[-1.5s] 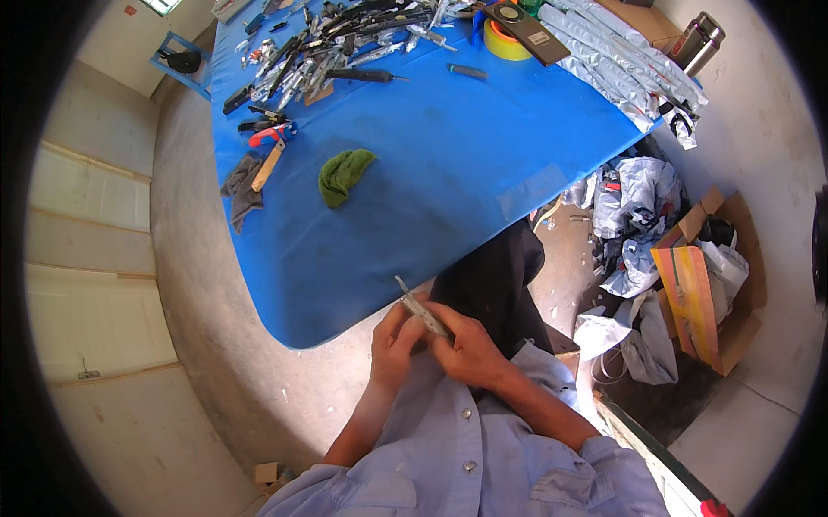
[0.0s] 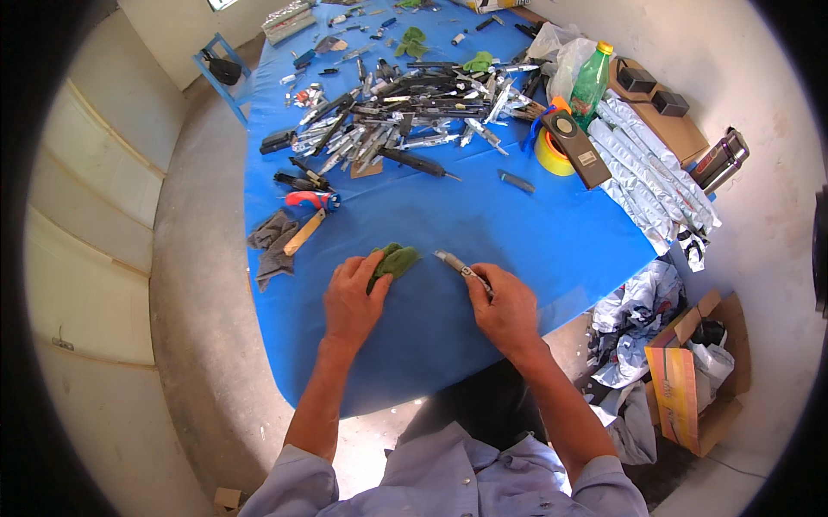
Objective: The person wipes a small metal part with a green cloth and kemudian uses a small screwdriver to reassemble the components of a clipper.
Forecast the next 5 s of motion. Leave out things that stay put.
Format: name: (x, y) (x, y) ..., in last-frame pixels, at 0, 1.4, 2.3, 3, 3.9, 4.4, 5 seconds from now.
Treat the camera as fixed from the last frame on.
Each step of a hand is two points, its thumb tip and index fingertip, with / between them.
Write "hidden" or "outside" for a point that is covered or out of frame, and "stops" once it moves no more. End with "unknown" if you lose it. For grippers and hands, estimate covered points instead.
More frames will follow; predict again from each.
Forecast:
green cloth: (393, 261) (471, 261) (417, 227) (420, 227) (418, 227) (433, 231) (451, 260)
slim silver metal tool: (466, 271) (482, 291) (476, 274) (484, 270) (488, 272) (468, 283) (469, 291)
left hand: (384, 275)/(377, 254) (458, 267)/(448, 267) (410, 226)/(405, 234) (414, 225)/(408, 232) (413, 226)/(407, 233) (429, 240)/(422, 237) (447, 272)/(443, 265)
right hand: (473, 279)/(477, 269) (476, 291)/(482, 283) (485, 292)/(487, 273) (485, 282)/(500, 280) (487, 288)/(499, 277) (476, 296)/(480, 283) (484, 310)/(489, 295)

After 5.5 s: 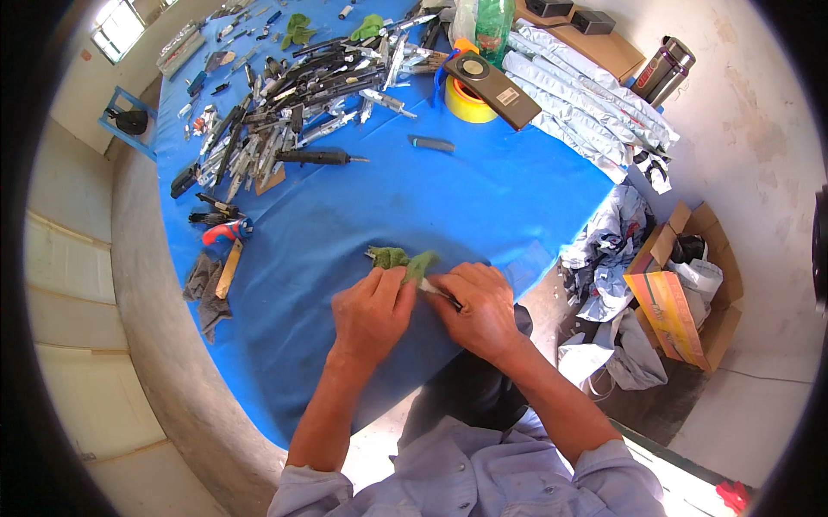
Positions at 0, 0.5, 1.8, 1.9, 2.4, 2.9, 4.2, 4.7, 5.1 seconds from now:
green cloth: (405, 262) (415, 268) (405, 265) (409, 264) (395, 258) (384, 246) (402, 263) (386, 251) (383, 248)
slim silver metal tool: (423, 282) (407, 273) (401, 268) (403, 266) (414, 272) (409, 269) hidden (411, 275) (410, 273)
left hand: (410, 285)/(404, 278) (419, 288)/(417, 281) (411, 281)/(409, 270) (419, 283)/(418, 272) (394, 276)/(391, 265) (378, 258)/(373, 251) (402, 277)/(397, 270) (388, 265)/(382, 258) (380, 258)/(374, 252)
right hand: (436, 295)/(436, 283) (438, 298)/(438, 264) (426, 285)/(429, 255) (428, 283)/(431, 253) (424, 284)/(430, 277) (429, 289)/(436, 287) unknown

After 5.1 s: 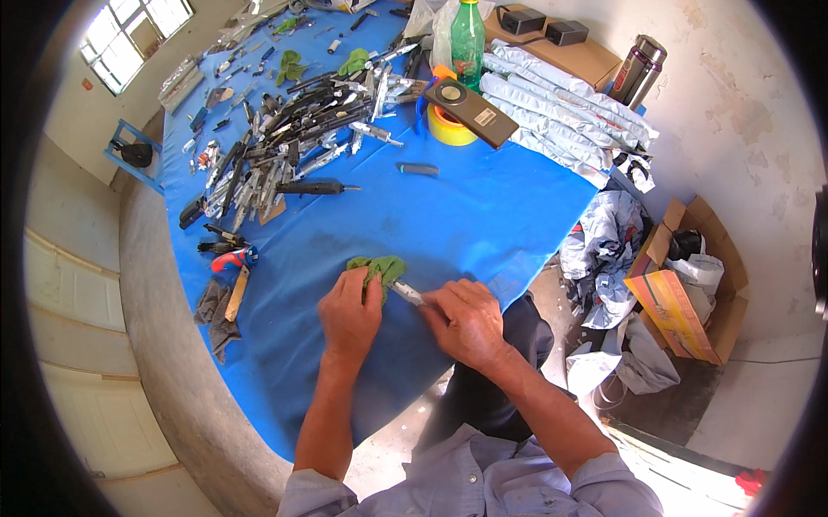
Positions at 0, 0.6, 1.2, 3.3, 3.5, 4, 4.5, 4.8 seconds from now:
left hand: (377, 278)/(371, 273) (380, 277)/(374, 272) (379, 277)/(375, 273) (367, 269)/(361, 267) (376, 280)/(370, 277) (395, 283)/(389, 280) (370, 272)/(365, 271) (390, 275)/(384, 272)
right hand: (427, 308)/(430, 304) (426, 308)/(429, 302) (427, 308)/(430, 302) (429, 306)/(432, 304) (429, 305)/(434, 305) (425, 302)/(425, 288) stops

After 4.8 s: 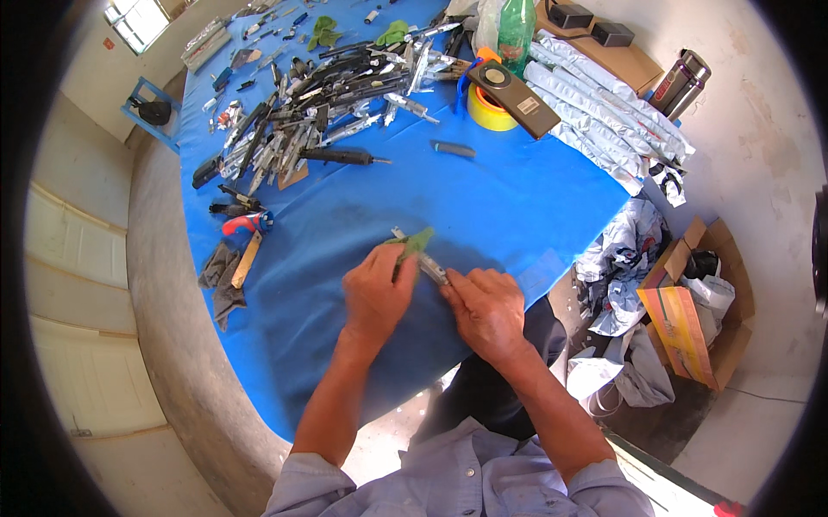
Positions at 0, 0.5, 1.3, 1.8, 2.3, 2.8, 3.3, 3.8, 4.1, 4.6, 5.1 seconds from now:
green cloth: (413, 244) (435, 261) (422, 256) (427, 262) (407, 259) (384, 235) (390, 240) (409, 259) (380, 240) (387, 237) (390, 231)
left hand: (412, 256)/(405, 252) (432, 275)/(426, 267) (418, 269)/(412, 264) (418, 280)/(415, 272) (398, 269)/(394, 264) (375, 243)/(371, 240) (383, 251)/(380, 249) (400, 269)/(397, 264) (380, 248)/(377, 245) (381, 233)/(382, 242) (381, 228)/(385, 237)
right hand: (444, 289)/(448, 274) (445, 292)/(448, 272) (447, 294)/(445, 275) (441, 296)/(446, 288) (429, 291)/(436, 290) (428, 289)/(435, 288) (429, 292)/(434, 285) (434, 295)/(441, 294) (439, 296)/(443, 286) (444, 313)/(442, 277) (459, 252)/(428, 235)

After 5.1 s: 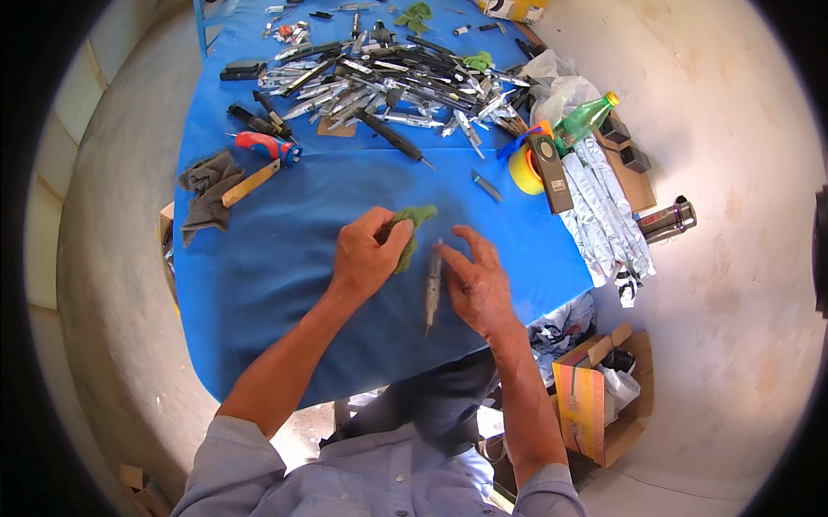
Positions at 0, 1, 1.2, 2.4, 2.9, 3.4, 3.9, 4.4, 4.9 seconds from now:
green cloth: (410, 227) (428, 261) (425, 256) (443, 278) (417, 246) (418, 254) (431, 271) (409, 245) (408, 244)
left hand: (405, 222)/(401, 231) (430, 277)/(423, 274) (418, 265)/(412, 263) (441, 299)/(438, 293) (419, 263)/(415, 259) (413, 263)/(410, 259) (431, 289)/(428, 285) (404, 245)/(397, 243) (410, 249)/(404, 246)
right hand: (456, 273)/(441, 247) (441, 312)/(450, 315) (440, 312)/(449, 314) (444, 315)/(449, 316) (437, 323)/(440, 318) (435, 323)/(438, 319) (437, 324)/(438, 320) (433, 319)/(441, 314) (429, 311)/(442, 298)

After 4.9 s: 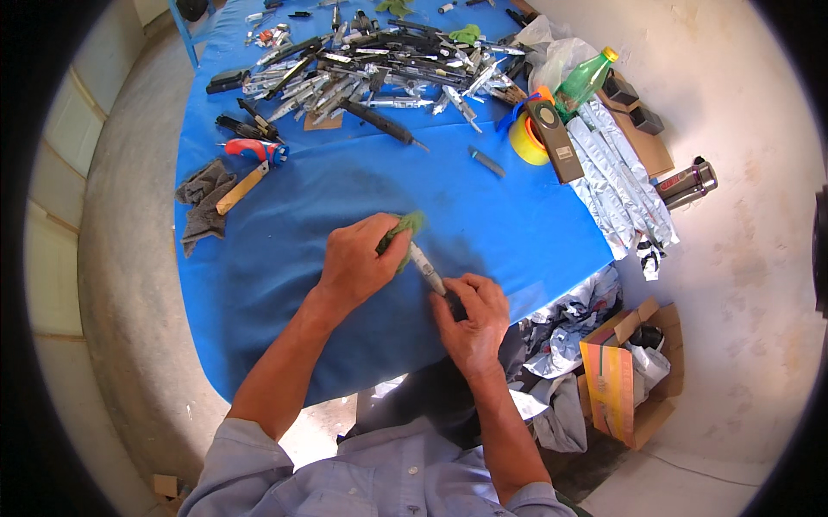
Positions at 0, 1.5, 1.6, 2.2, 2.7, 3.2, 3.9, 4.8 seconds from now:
green cloth: (405, 230) (406, 238) (411, 239) (401, 238) (418, 255) (394, 238) stops
slim silver metal tool: (424, 266) (420, 273) (422, 273) (416, 273) (425, 286) (414, 276) (419, 268) (415, 268)
left hand: (407, 235)/(401, 232) (398, 240)/(392, 236) (409, 248)/(402, 243) (394, 235)/(385, 234) (417, 269)/(413, 264) (387, 232)/(379, 232) (381, 228)/(372, 228) (388, 234)/(379, 235)
right hand: (435, 298)/(447, 283) (433, 304)/(439, 291) (434, 305)/(439, 292) (433, 307)/(435, 298) (435, 309)/(436, 301) (431, 307)/(433, 295) (425, 299)/(433, 285) (421, 295)/(429, 283)

